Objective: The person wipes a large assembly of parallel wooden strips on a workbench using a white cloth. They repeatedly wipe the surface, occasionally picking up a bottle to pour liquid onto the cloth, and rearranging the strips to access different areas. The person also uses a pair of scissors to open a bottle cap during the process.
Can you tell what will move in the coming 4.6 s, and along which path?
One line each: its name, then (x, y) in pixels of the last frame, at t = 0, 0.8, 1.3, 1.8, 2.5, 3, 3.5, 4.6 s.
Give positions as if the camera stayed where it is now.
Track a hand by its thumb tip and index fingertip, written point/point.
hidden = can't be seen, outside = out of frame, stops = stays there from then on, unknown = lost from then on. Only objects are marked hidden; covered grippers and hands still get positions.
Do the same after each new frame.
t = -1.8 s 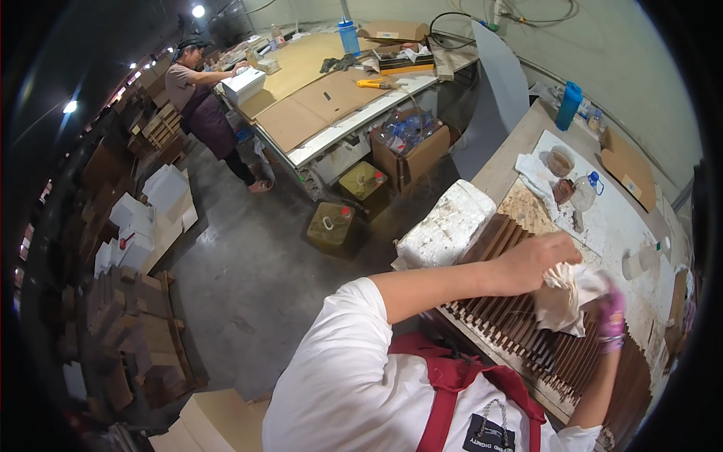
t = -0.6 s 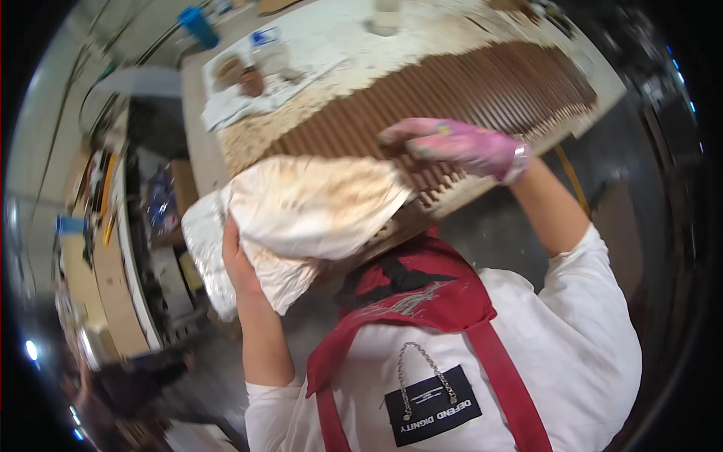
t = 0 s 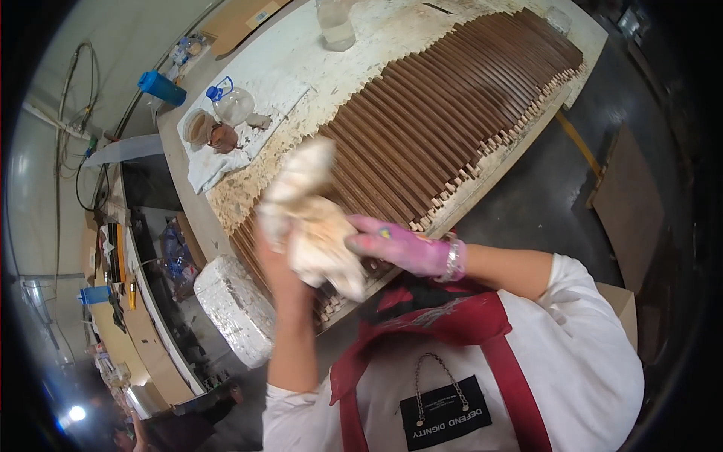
stained white cloth: (311, 220) (316, 149) (364, 137) (399, 138) (409, 105) (409, 80) (446, 87) (440, 64)
left hand: (292, 217)/(276, 193) (320, 136)/(322, 114) (362, 149)/(366, 136) (379, 140)/(384, 120) (402, 115)/(407, 97) (396, 90)/(398, 73) (438, 95)/(446, 78) (446, 83)/(448, 66)
right hand: (348, 249)/(338, 217) (374, 219)/(365, 188) (374, 222)/(367, 193) (371, 222)/(363, 194) (397, 199)/(403, 161) (394, 202)/(399, 162) (435, 137)/(440, 107) (499, 82)/(500, 62)

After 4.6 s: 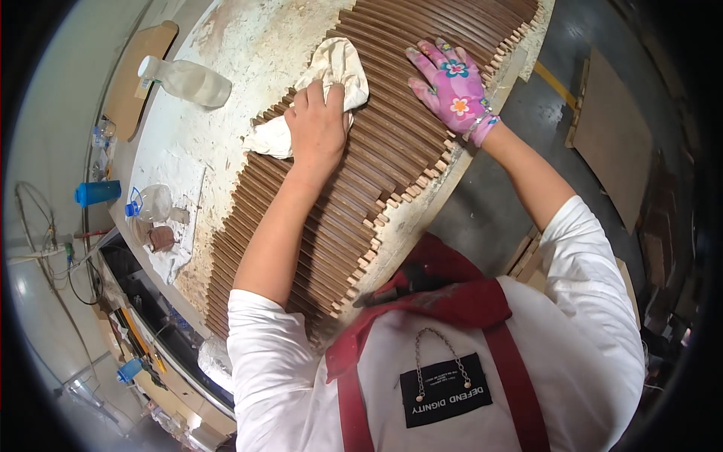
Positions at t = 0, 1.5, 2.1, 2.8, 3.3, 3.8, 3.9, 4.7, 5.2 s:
stained white cloth: (325, 88) (315, 125) (338, 68) outside outside outside outside outside outside
left hand: (341, 110)/(337, 87) (346, 105)/(336, 71) (336, 100)/(326, 80) (356, 18)/(340, 2) (372, 6)/outside outside (411, 14)/outside outside outside
right hand: (415, 80)/(413, 49) (361, 144)/(332, 115) (376, 100)/(351, 82) (414, 79)/(413, 29) (400, 93)/(397, 55) (426, 60)/(430, 19) (434, 51)/(442, 13) (442, 50)/(450, 12) (476, 28)/(489, 3)

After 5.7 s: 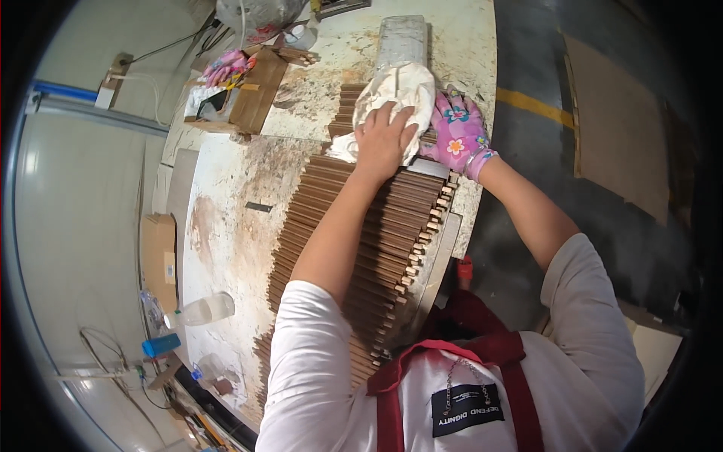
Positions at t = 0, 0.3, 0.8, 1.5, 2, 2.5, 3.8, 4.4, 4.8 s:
stained white cloth: (393, 104) (302, 115) (408, 56) (506, 188) (519, 182) (511, 200) (455, 32) (472, 73) (467, 64)
long row of brown wooden strips: (345, 271) (345, 271) (345, 271) (356, 268) (348, 268) (330, 286) (332, 278) (301, 376) (293, 391)
left hand: (411, 128)/(406, 110) (297, 110)/(293, 104) (372, 97)/(358, 76) (364, 146)/(358, 140) (377, 183)/(369, 164) (374, 182)/(366, 167) (352, 196)/(345, 176) (372, 188)/(363, 199) (356, 235)/(350, 243)
right hand: (418, 146)/(430, 100) (412, 146)/(424, 100) (393, 69)/(391, 47) (525, 162)/(510, 156) (533, 170)/(522, 159) (529, 193)/(520, 180) (466, 8)/(459, 6) (466, 61)/(462, 58) (460, 57)/(459, 56)

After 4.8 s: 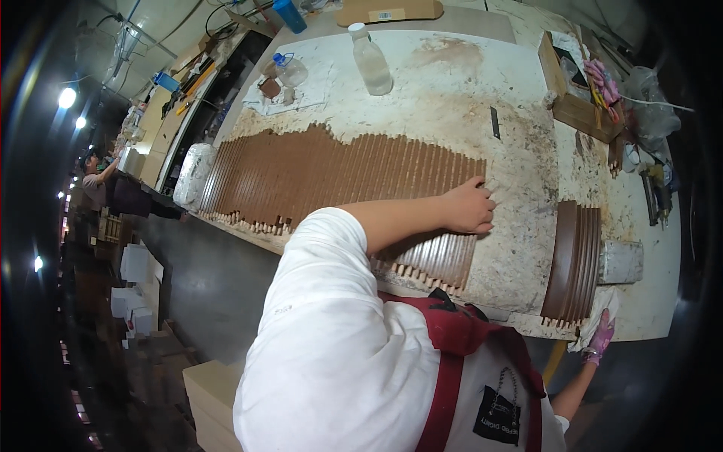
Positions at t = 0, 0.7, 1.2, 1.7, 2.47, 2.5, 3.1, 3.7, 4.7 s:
stained white cloth: (599, 314) (629, 290) (629, 297) stops
long row of brown wooden strips: (333, 186) (421, 190) (421, 190) (421, 190) (421, 190) (421, 190) (421, 190) (420, 206) (289, 188)
small bunch of brown wooden strips: (573, 263) (573, 263) (561, 260) (564, 262) (570, 258) (571, 259) (537, 248) (489, 227) hidden
left hand: (488, 230)/(477, 221) (495, 251)/(504, 238) (554, 273)/(548, 256) (559, 274)/(553, 257) (563, 274)/(558, 244) (564, 274)/(558, 244) (507, 259)/(514, 228) (435, 180)/(439, 159) (224, 167)/(215, 162)
right hand: (606, 311)/(606, 308) (626, 293)/(640, 289) (565, 289)/(574, 277) (569, 289)/(575, 278) (568, 287)/(582, 276) (570, 287)/(581, 277) (522, 286)/(553, 272) (485, 273)/(509, 242) (547, 227)/(557, 223)

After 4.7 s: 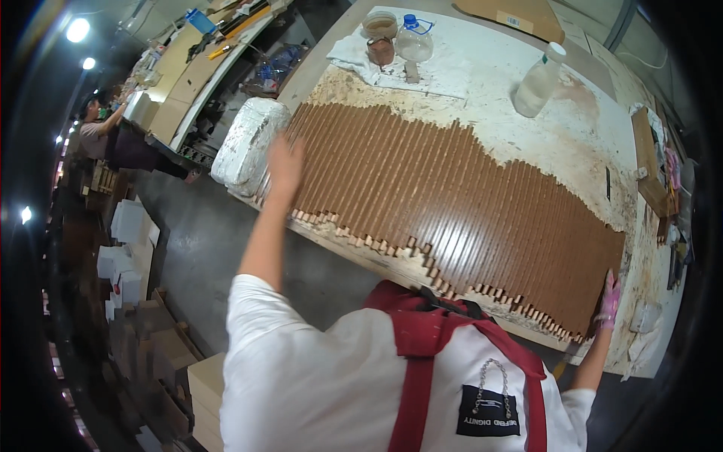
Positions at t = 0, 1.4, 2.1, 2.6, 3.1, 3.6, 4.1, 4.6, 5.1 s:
long row of brown wooden strips: (446, 209) (430, 210) (427, 195) (419, 192) (436, 206) (467, 213) (487, 226) (509, 235) (523, 229)
left hand: (307, 142)/(290, 131) (241, 126)/(236, 124) (332, 107)/(332, 106) (277, 103)/(279, 99) (382, 109)/(380, 105) (442, 133)/(447, 113) (449, 134)/(449, 122) (483, 146)/(488, 134) (598, 242)/(598, 235)
right hand: (613, 278)/(615, 274) (611, 264)/(613, 277) (618, 274)/(618, 273) (613, 263)/(616, 271) (611, 260)/(617, 274) (605, 253)/(613, 268) (602, 255)/(609, 262) (603, 275)/(601, 261) (612, 341)/(610, 329)

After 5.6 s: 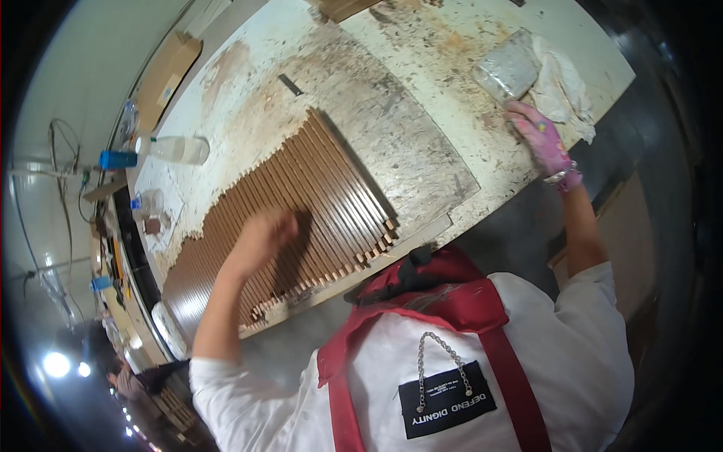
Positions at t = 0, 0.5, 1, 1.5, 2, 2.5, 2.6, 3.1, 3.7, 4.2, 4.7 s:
stained white cloth: (561, 87) (561, 87) (541, 91) (529, 87) (419, 106) (387, 66) (316, 140) (255, 166) (284, 116) (364, 277) (391, 152)
grey plastic-wrapped block: (508, 69) (508, 69) (504, 57) (401, 92) (368, 130) (265, 212) stops
left hand: (289, 236)/(289, 232) (477, 119)/(466, 77) (499, 97)/(492, 51) (393, 154)/(375, 102) (426, 195)/(411, 153) (361, 276)/(354, 239) (358, 273)/(354, 235) (364, 266)/(361, 230) (295, 182)/(294, 160) (299, 165)/(295, 140) (357, 218)/(360, 194)
right hand: (514, 119)/(506, 106) (554, 81)/(575, 57) (538, 96)/(551, 82) (530, 93)/(532, 83) (422, 104)/(417, 95) (386, 61)/(384, 51) (336, 143)/(321, 121) (251, 162)/(255, 154) (250, 103)/(268, 96) (374, 289)/(384, 271) (408, 165)/(414, 144)

